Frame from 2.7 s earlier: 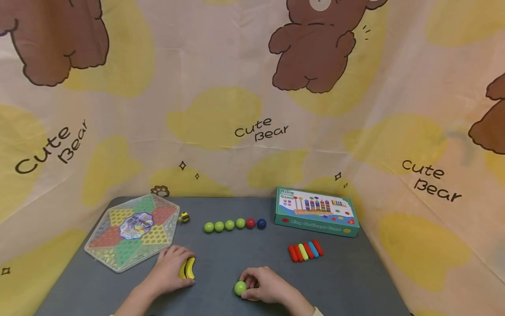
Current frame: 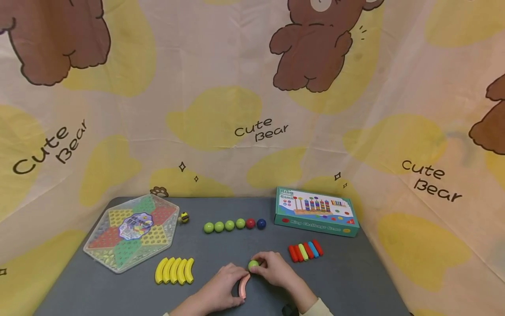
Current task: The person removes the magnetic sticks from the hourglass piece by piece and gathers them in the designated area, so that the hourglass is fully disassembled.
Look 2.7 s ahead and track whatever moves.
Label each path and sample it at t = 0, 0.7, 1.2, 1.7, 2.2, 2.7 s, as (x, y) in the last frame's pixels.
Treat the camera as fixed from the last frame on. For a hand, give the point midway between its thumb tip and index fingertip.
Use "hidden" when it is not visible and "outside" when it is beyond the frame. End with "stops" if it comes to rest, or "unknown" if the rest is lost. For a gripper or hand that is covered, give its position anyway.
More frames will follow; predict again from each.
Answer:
green magnetic ball: (253, 266) (254, 265) (254, 265) (254, 266) (254, 266) (265, 236)
pink curved magnetic stick: (242, 286) (228, 274) (203, 262) (196, 269) (196, 270) hidden
left hand: (246, 290) (231, 275) (205, 263) (198, 271) (201, 270) (219, 276)
right hand: (248, 269) (248, 268) (248, 268) (248, 268) (248, 268) (261, 236)

